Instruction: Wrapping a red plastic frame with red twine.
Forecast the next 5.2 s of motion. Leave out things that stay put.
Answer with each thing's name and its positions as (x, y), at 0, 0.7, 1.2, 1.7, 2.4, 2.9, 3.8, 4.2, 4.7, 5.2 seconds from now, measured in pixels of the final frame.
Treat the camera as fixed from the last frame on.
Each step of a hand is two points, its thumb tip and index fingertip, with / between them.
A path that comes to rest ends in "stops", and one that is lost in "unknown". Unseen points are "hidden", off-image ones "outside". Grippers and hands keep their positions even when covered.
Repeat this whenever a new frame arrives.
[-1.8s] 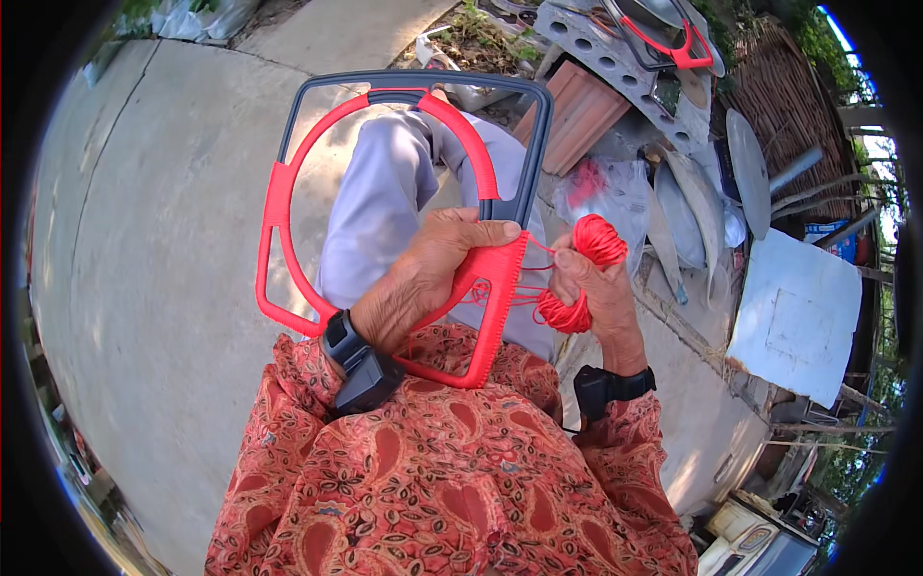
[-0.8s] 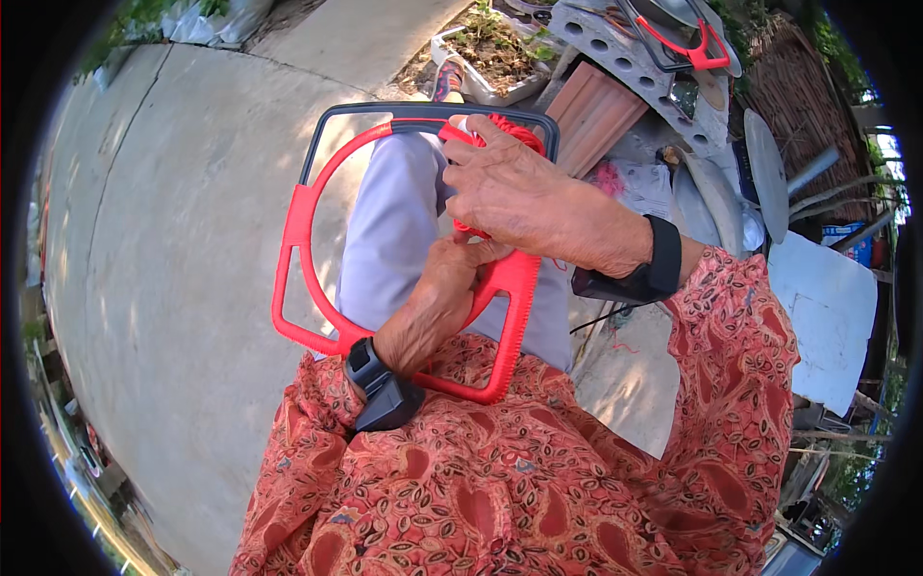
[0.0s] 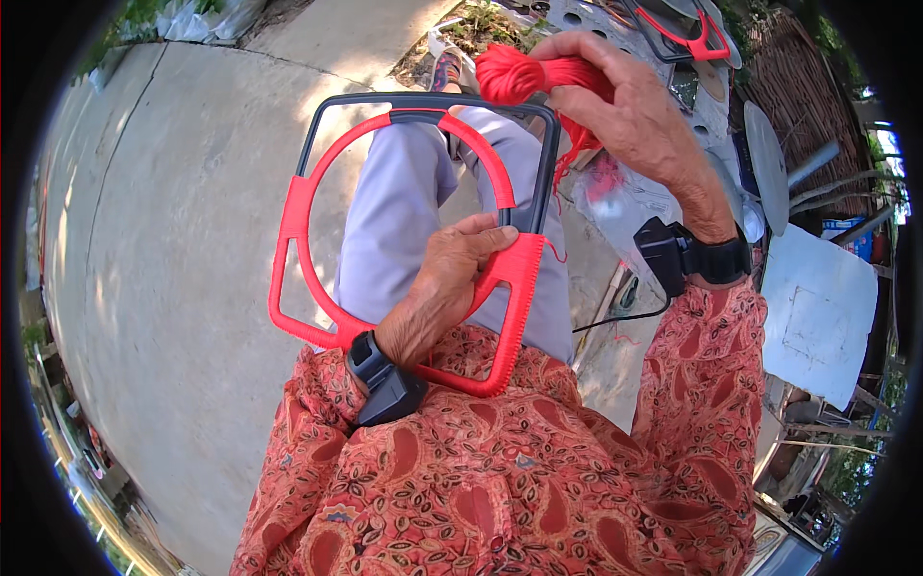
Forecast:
red and black plastic frame: (411, 235) (392, 213) (420, 212) (425, 217) (422, 219) (420, 215) (428, 213) (430, 221) (436, 222) (439, 225)
bundle of red twine: (548, 84) (884, 261) (859, 293) (649, 271) (505, 222) (490, 204) (654, 250) (748, 345) (577, 275) (593, 324)
left hand: (507, 230)/(505, 217) (532, 263)/(544, 231) (494, 206)/(500, 227) (433, 182)/(464, 202) (456, 215)/(476, 227) (452, 202)/(475, 204) (446, 189)/(475, 216) (466, 204)/(488, 229) (520, 211)/(543, 245) (519, 246)/(542, 272)

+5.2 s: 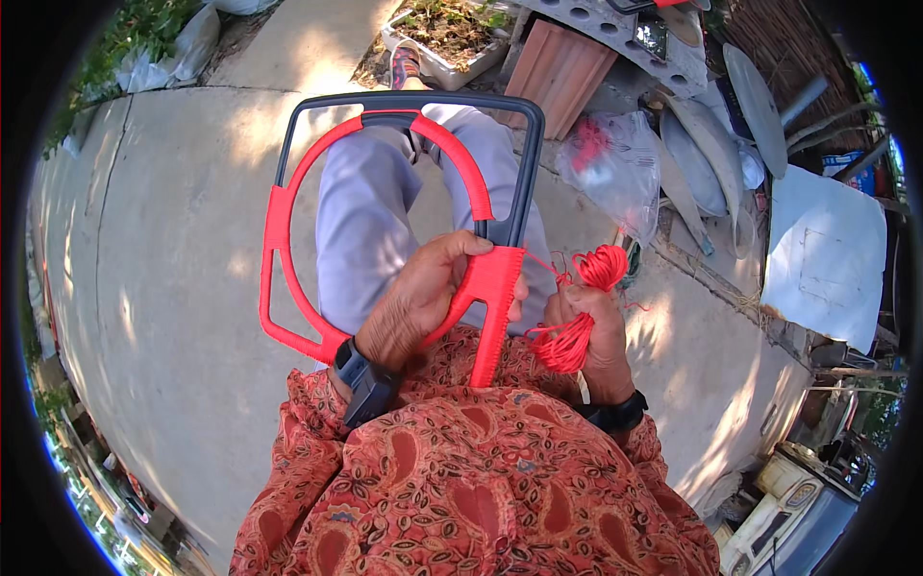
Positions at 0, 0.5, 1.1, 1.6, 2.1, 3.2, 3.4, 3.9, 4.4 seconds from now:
bundle of red twine: (583, 307) (618, 240) (443, 175) (482, 194) (642, 173) (552, 193) (559, 193) (594, 191) (615, 308)
left hand: (486, 238)/(518, 260) (489, 221)/(517, 250) (436, 208)/(448, 188) (466, 222)/(488, 232) (489, 230)/(505, 239) (504, 241)/(513, 253) (503, 240)/(511, 253) (503, 239)/(509, 250) (501, 239)/(508, 244)
right hand: (573, 290)/(580, 310) (607, 229)/(610, 219) (466, 188)/(441, 179) (492, 233)/(488, 212) (665, 172)/(653, 160) (551, 161)/(523, 159) (559, 162)/(539, 167) (594, 149)/(590, 157) (601, 329)/(596, 303)

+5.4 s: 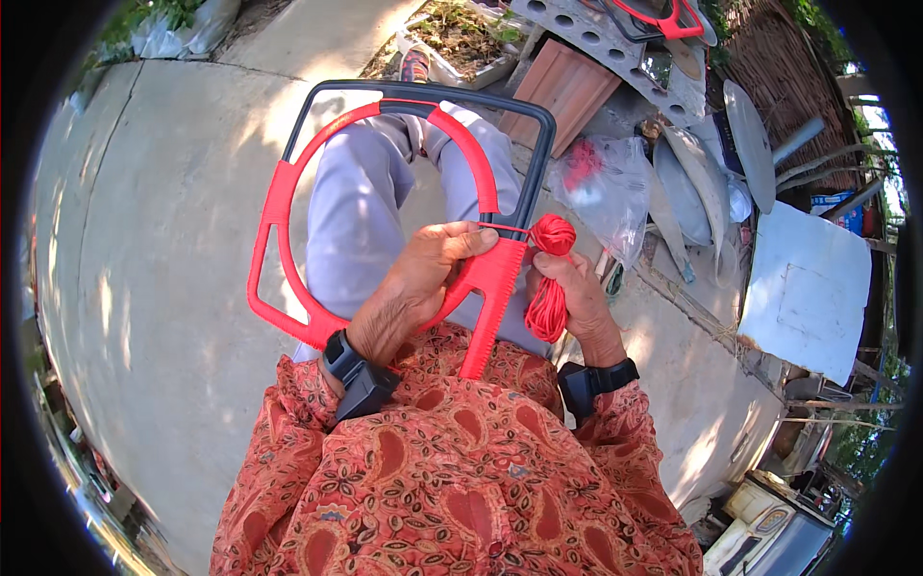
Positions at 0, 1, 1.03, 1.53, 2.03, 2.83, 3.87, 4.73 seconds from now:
red and black plastic frame: (398, 223) (399, 222) (401, 221) (413, 211) (394, 220) (387, 218) (383, 220) (377, 219)
bundle of red twine: (549, 276) (571, 345) (562, 348) (514, 351) (619, 319) (653, 224) (455, 206) (719, 263)
left hand: (491, 233)/(497, 234) (480, 239)/(481, 249) (480, 240)/(480, 249) (536, 259)/(540, 263) (503, 240)/(511, 250) (448, 199)/(458, 203) (438, 202)/(441, 209) (431, 196)/(444, 202)
right hand: (542, 262)/(532, 261) (540, 348)/(549, 327) (535, 354)/(542, 331) (498, 376)/(489, 327) (586, 332)/(596, 310) (635, 216)/(653, 193) (527, 203)/(529, 190) (741, 224)/(719, 215)

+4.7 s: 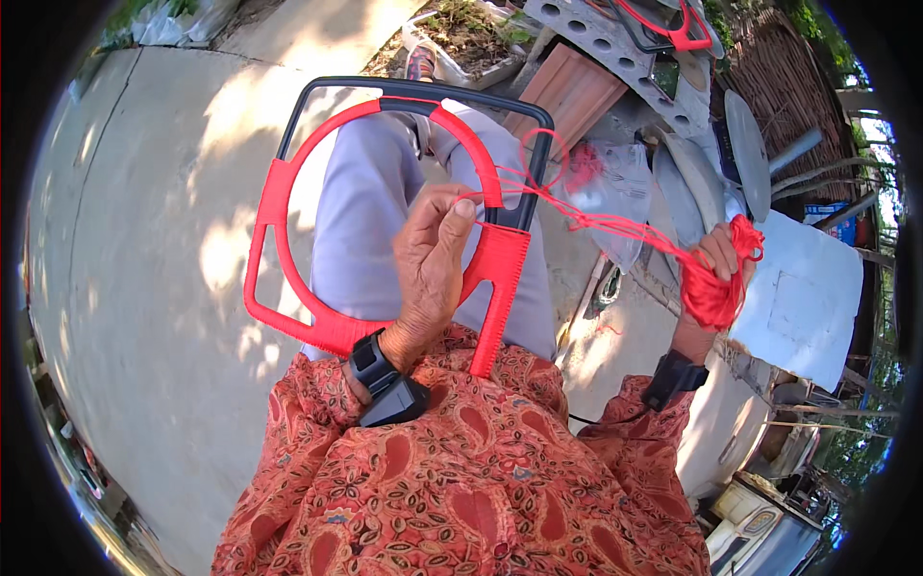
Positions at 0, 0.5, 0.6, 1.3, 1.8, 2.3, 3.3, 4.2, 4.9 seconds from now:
bundle of red twine: (721, 274) (631, 284) (583, 274) (561, 315) (600, 204) (491, 175) (655, 210) (552, 202) (672, 338)
left hand: (453, 202)/(463, 207) (479, 217)/(488, 219) (479, 215)/(488, 219) (486, 243)/(512, 255) (457, 204)/(480, 206) (447, 215)/(463, 205) (513, 232)/(520, 240) (520, 238)/(527, 245) (516, 235)/(520, 240)
right hand: (743, 238)/(722, 229) (634, 261)/(632, 254) (587, 249)/(578, 248) (556, 290)/(560, 316) (582, 222)/(592, 195) (553, 204)/(559, 190) (677, 216)/(667, 198) (550, 156)/(532, 158) (660, 358)/(655, 345)

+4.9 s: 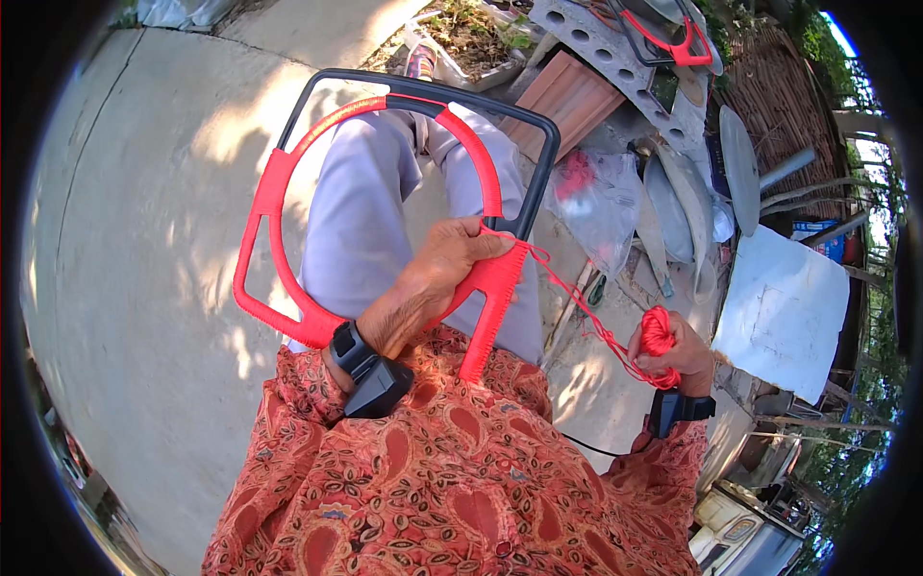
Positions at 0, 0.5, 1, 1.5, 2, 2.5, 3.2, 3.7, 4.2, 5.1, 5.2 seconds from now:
red and black plastic frame: (395, 220) (400, 228) (396, 225) (409, 221) (407, 222) (395, 226) (387, 225) (370, 219) (374, 209) (399, 213) (387, 215)
bundle of red twine: (659, 346) (593, 290) (584, 286) (563, 322) (586, 327) (617, 281) (838, 225) hidden (627, 253) (489, 223) (484, 221)
left hand: (510, 237)/(513, 242) (508, 237)/(514, 243) (501, 241)/(510, 246) (510, 236)/(521, 254) (507, 245)/(522, 267) (493, 225)/(513, 247) (522, 274)/(549, 210) (517, 240)/(503, 250) (413, 179)/(433, 192) (430, 195)/(449, 204) (426, 195)/(445, 205)
right hand: (646, 366)/(642, 352) (582, 273)/(574, 260) (561, 275)/(566, 282) (528, 324)/(538, 307) (571, 313)/(581, 316) (611, 269)/(615, 256) unknown

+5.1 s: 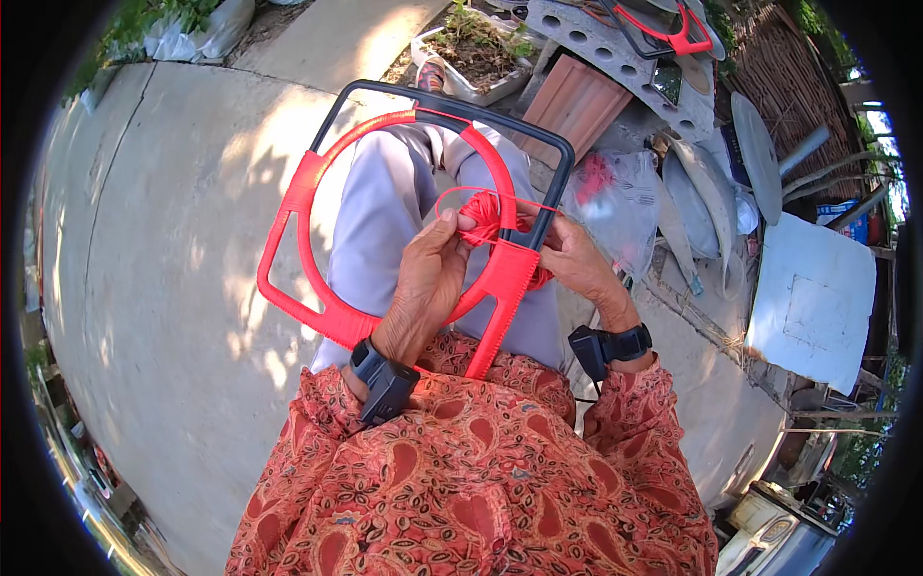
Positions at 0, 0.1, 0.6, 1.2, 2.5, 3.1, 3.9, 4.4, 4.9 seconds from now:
bundle of red twine: (500, 233) (495, 232) (489, 221) (716, 362) (614, 294) (562, 310) (480, 200) (473, 221) (571, 248)
left hand: (441, 211)/(460, 218) (437, 211)/(456, 219) (436, 205)/(463, 215) (464, 209)/(484, 226) (493, 227)/(510, 244) (514, 248)/(523, 261) (462, 221)/(468, 200) (471, 228)/(493, 233) (491, 235)/(505, 245)
right hand: (519, 247)/(514, 212) (539, 248)/(535, 215) (496, 238)/(496, 201) (723, 339)/(726, 337) (610, 273)/(605, 274) (549, 287)/(558, 298) (479, 211)/(470, 196) (516, 246)/(512, 230) (568, 269)/(574, 242)

